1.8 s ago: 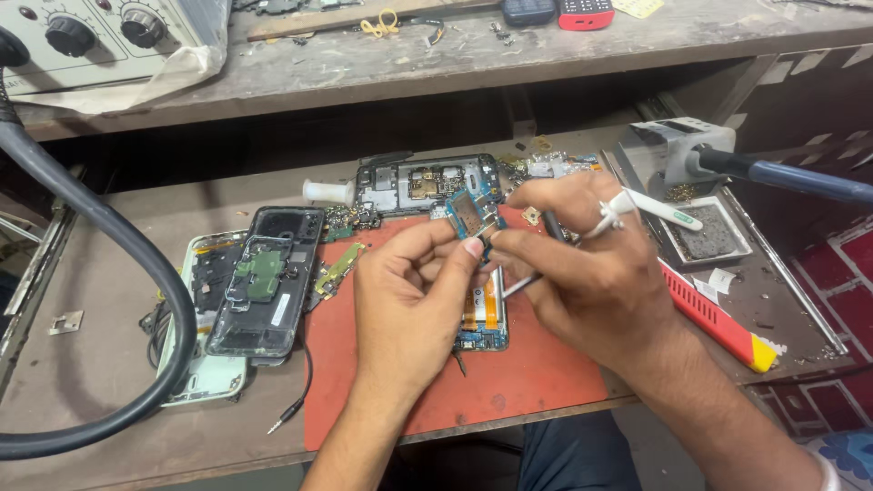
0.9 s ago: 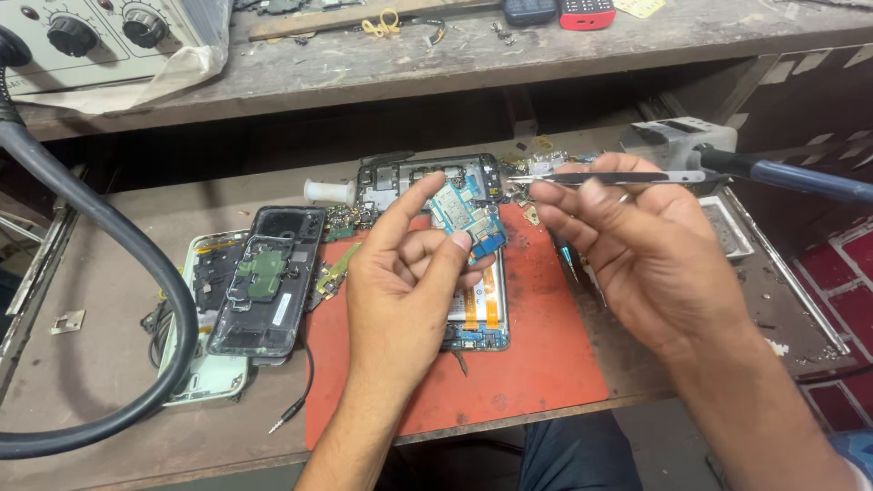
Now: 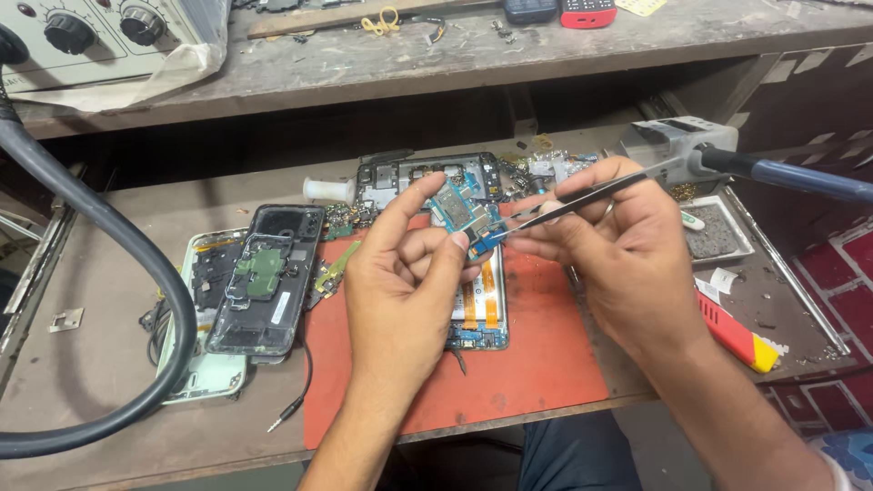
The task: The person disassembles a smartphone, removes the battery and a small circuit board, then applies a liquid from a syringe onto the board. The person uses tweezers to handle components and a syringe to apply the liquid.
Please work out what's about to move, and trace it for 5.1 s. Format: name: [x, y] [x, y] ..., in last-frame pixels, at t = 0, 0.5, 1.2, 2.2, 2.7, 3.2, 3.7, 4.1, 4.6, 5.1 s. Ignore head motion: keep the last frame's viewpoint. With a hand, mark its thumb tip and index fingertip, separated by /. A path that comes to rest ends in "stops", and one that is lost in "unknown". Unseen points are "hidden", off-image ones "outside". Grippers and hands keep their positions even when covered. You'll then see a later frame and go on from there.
blue circuit board: [467, 217] [469, 216] [449, 217] [446, 230] [448, 230] [450, 232] [449, 232] [450, 233] [452, 234] [463, 234]
black metal tweezers: [584, 199] [583, 200] [613, 208] [588, 207] [586, 208] [576, 208] [573, 208] [571, 208] [611, 184] [560, 211]
blue and black camera module: [488, 240] [490, 241] [482, 227] [466, 211] [467, 212] [470, 215] [468, 214] [469, 213] [474, 217] [492, 224]
left hand: [459, 238]/[442, 178] [460, 237]/[443, 177] [454, 233]/[420, 189] [460, 234]/[449, 194] [463, 235]/[452, 193] [463, 236]/[452, 195] [465, 236]/[454, 190] [466, 240]/[457, 192] [467, 238]/[459, 193] [472, 243]/[467, 203]
right hand: [555, 211]/[563, 187] [557, 211]/[559, 189] [585, 214]/[591, 187] [553, 218]/[552, 206] [554, 215]/[554, 206] [551, 217]/[547, 210] [549, 218]/[549, 212] [548, 218]/[546, 214] [577, 208]/[572, 179] [502, 226]/[493, 239]

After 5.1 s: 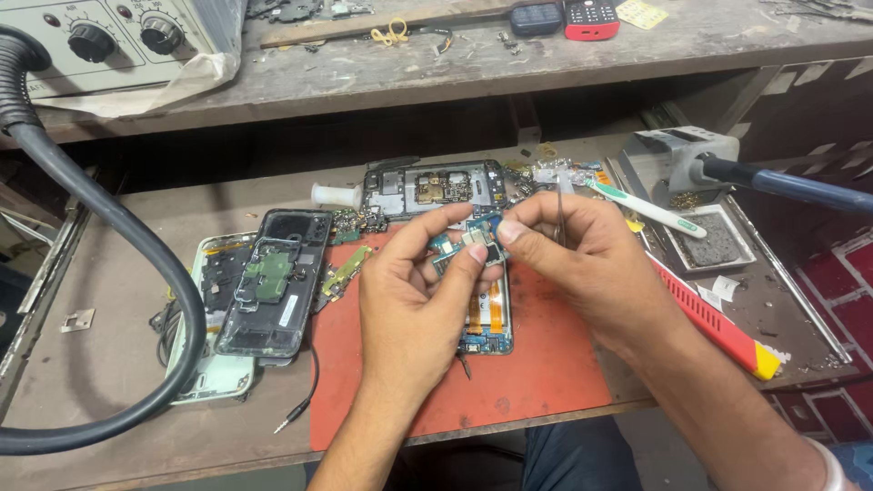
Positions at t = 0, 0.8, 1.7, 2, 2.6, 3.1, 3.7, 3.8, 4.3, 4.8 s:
blue circuit board: [468, 240] [474, 249] [469, 245] [467, 242] [466, 241] [469, 243] [468, 246] [452, 245] [467, 246] [490, 227]
black metal tweezers: [563, 218] [563, 224] [575, 240] [556, 257] [545, 276] [555, 259] [580, 235] [577, 240] [590, 223] [585, 212]
blue and black camera module: [496, 230] [503, 240] [496, 234] [492, 230] [490, 232] [503, 229] [522, 219] [539, 204] [508, 224] [499, 241]
left hand: [477, 249]/[472, 210] [483, 252]/[486, 230] [482, 248]/[485, 225] [476, 249]/[475, 223] [475, 245]/[476, 221] [475, 247]/[475, 223] [472, 246]/[473, 222] [457, 248]/[456, 222] [491, 251]/[488, 226] [493, 252]/[495, 243]
right hand: [506, 232]/[498, 245] [514, 243]/[515, 252] [510, 236]/[507, 222] [497, 251]/[501, 212] [505, 246]/[503, 210] [517, 237]/[495, 203] [527, 225]/[517, 208] [546, 209]/[536, 195] [528, 220]/[514, 208] [517, 212]/[508, 214]

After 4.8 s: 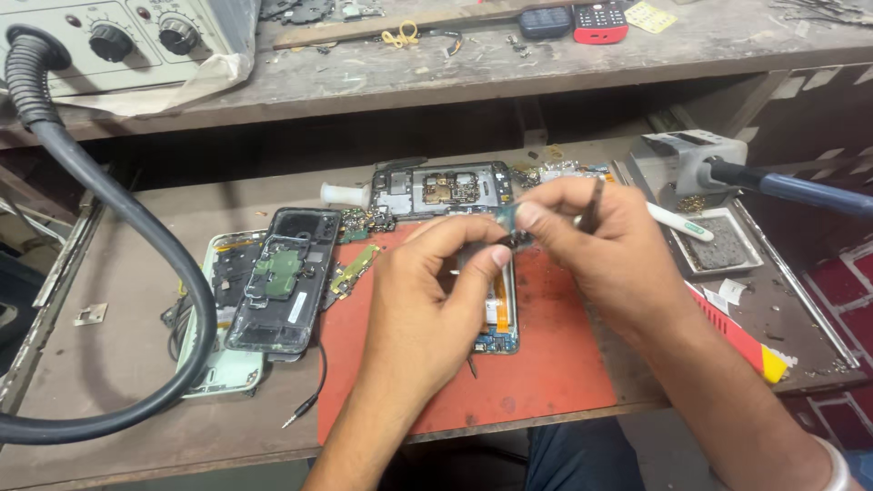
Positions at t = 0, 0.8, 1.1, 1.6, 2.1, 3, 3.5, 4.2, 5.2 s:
blue circuit board: [496, 228] [492, 220] [495, 219] [494, 233] [496, 240] [497, 222] [538, 200] [580, 178] [517, 262]
black metal tweezers: [592, 214] [606, 213] [606, 212] [609, 218] [617, 222] [597, 226] [633, 225] [679, 222] [586, 245]
smartphone chassis with battery: [496, 303] [496, 303] [496, 303] [496, 303] [496, 303] [496, 303] [486, 271] [484, 268] [442, 229]
blue and black camera module: [506, 241] hidden hidden [307, 252] stops
pair of orange flex cables: [499, 304] [499, 304] [499, 304] [499, 304] [499, 304] [499, 304] [487, 267] [496, 266] [457, 236]
left hand: [499, 253]/[501, 243] [304, 260]/[294, 254] [322, 247]/[317, 231] [469, 251]/[468, 206] [454, 250]/[461, 222] [464, 237]/[459, 196] [522, 293]/[448, 224] [478, 243]/[438, 180] [422, 222]/[394, 176]
right hand: [524, 214]/[514, 216] [542, 212]/[533, 202] [539, 214]/[530, 207] [547, 212]/[528, 220] [538, 234]/[522, 219] [523, 239]/[514, 228] [560, 216]/[555, 192] [597, 195]/[596, 172] [538, 238]/[528, 220]

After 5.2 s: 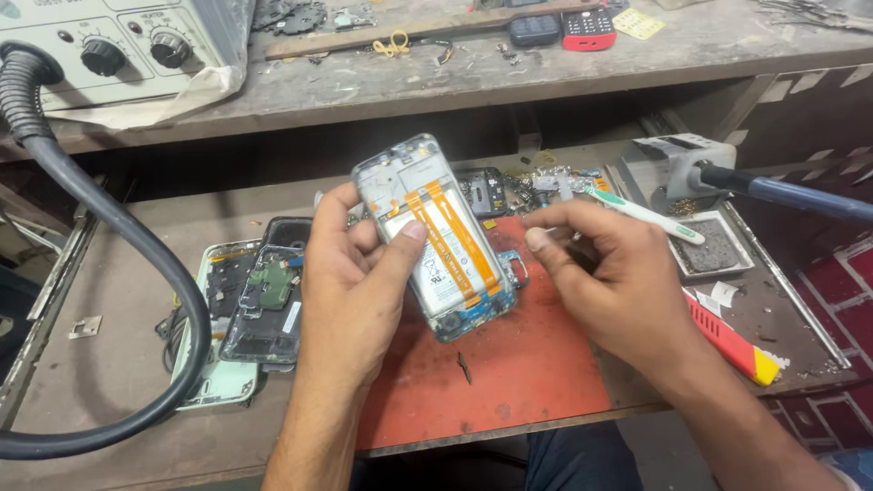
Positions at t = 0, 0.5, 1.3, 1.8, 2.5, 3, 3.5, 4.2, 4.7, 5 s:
black metal tweezers: [580, 250] [616, 236] [590, 269] [563, 254] [580, 226] [567, 256] [573, 241] [554, 252] [599, 217] [603, 213]
smartphone chassis with battery: [434, 237] [465, 243] [475, 280] [479, 271] [483, 279] [486, 272] [489, 271] [489, 290] stops
pair of orange flex cables: [449, 244] [479, 230] [479, 263] [482, 267] [483, 265] [486, 269] [489, 274] [490, 275] [462, 243] [451, 228]
left hand: [416, 229]/[388, 183] [406, 236]/[410, 210] [480, 306]/[481, 273] [482, 302]/[482, 263] [480, 304]/[477, 268] [486, 306]/[483, 263] [487, 308]/[485, 265] [502, 308]/[498, 259] [457, 273]/[470, 249] [434, 265]/[442, 276]
right hand: [532, 243]/[522, 226] [550, 245]/[551, 193] [534, 251]/[553, 163] [536, 242]/[570, 122] [546, 240]/[547, 161] [518, 224]/[557, 122] [522, 225]/[573, 117] [522, 227]/[521, 194] [538, 231]/[522, 210] [540, 232]/[528, 209]

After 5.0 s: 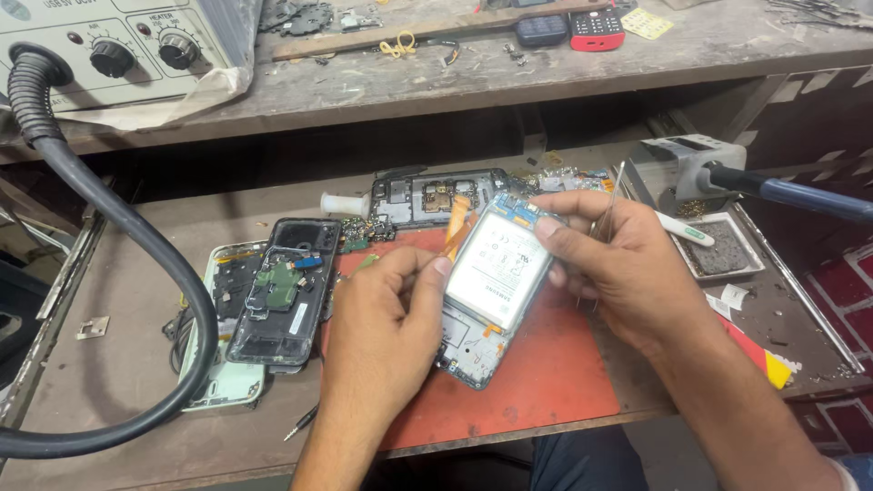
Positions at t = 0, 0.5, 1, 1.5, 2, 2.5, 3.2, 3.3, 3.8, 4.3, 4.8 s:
black metal tweezers: [610, 214] [612, 210] [614, 216] [613, 222] [637, 202] [655, 199] [614, 211] [614, 209] [609, 229] [611, 240] [610, 227]
smartphone chassis with battery: [492, 288] [490, 276] [491, 276] [495, 278] [489, 286] [479, 303] [470, 304] [470, 304] [471, 308] [469, 309] [473, 303]
pair of orange flex cables: [457, 229] [292, 231] [305, 286] stops
left hand: [440, 266]/[447, 277] [284, 253]/[274, 264] [254, 262]/[247, 262] [485, 275]/[481, 240] [469, 284]/[467, 251] [461, 289]/[462, 259] [453, 290]/[457, 260] [451, 290]/[455, 260] [452, 291]/[459, 264] [449, 288]/[458, 262] [451, 292]/[452, 254]
right hand: [546, 233]/[533, 210] [552, 223]/[539, 198] [554, 225]/[541, 201] [554, 230]/[539, 199] [594, 188]/[562, 191] [714, 160]/[624, 181] [567, 228]/[594, 203] [570, 226]/[595, 205] [564, 246]/[592, 226] [566, 240]/[594, 233] [581, 230]/[606, 214]

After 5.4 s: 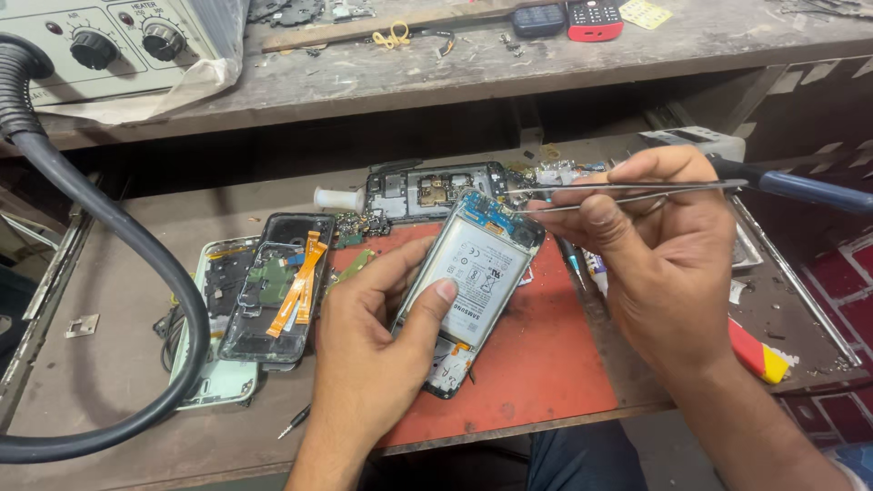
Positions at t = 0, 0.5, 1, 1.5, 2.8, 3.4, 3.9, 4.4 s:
black metal tweezers: [628, 192] [618, 208] [611, 206] [600, 202] [589, 204] [653, 160] [566, 205] [561, 203]
smartphone chassis with battery: [469, 291] [468, 291] [466, 295] [473, 292] [482, 295] [477, 297] [479, 312] [478, 315]
left hand: [448, 287]/[444, 242] [447, 291]/[441, 246] [442, 295]/[438, 252] [448, 296]/[450, 252] [452, 304]/[458, 260] [456, 296]/[457, 254] [461, 311]/[467, 265] [460, 310]/[466, 267]
right hand: [594, 202]/[616, 177] [580, 213]/[606, 190] [575, 209]/[598, 192] [574, 202]/[592, 192] [566, 217]/[573, 200] [623, 192]/[610, 170] [547, 221]/[518, 240] [552, 220]/[505, 247]

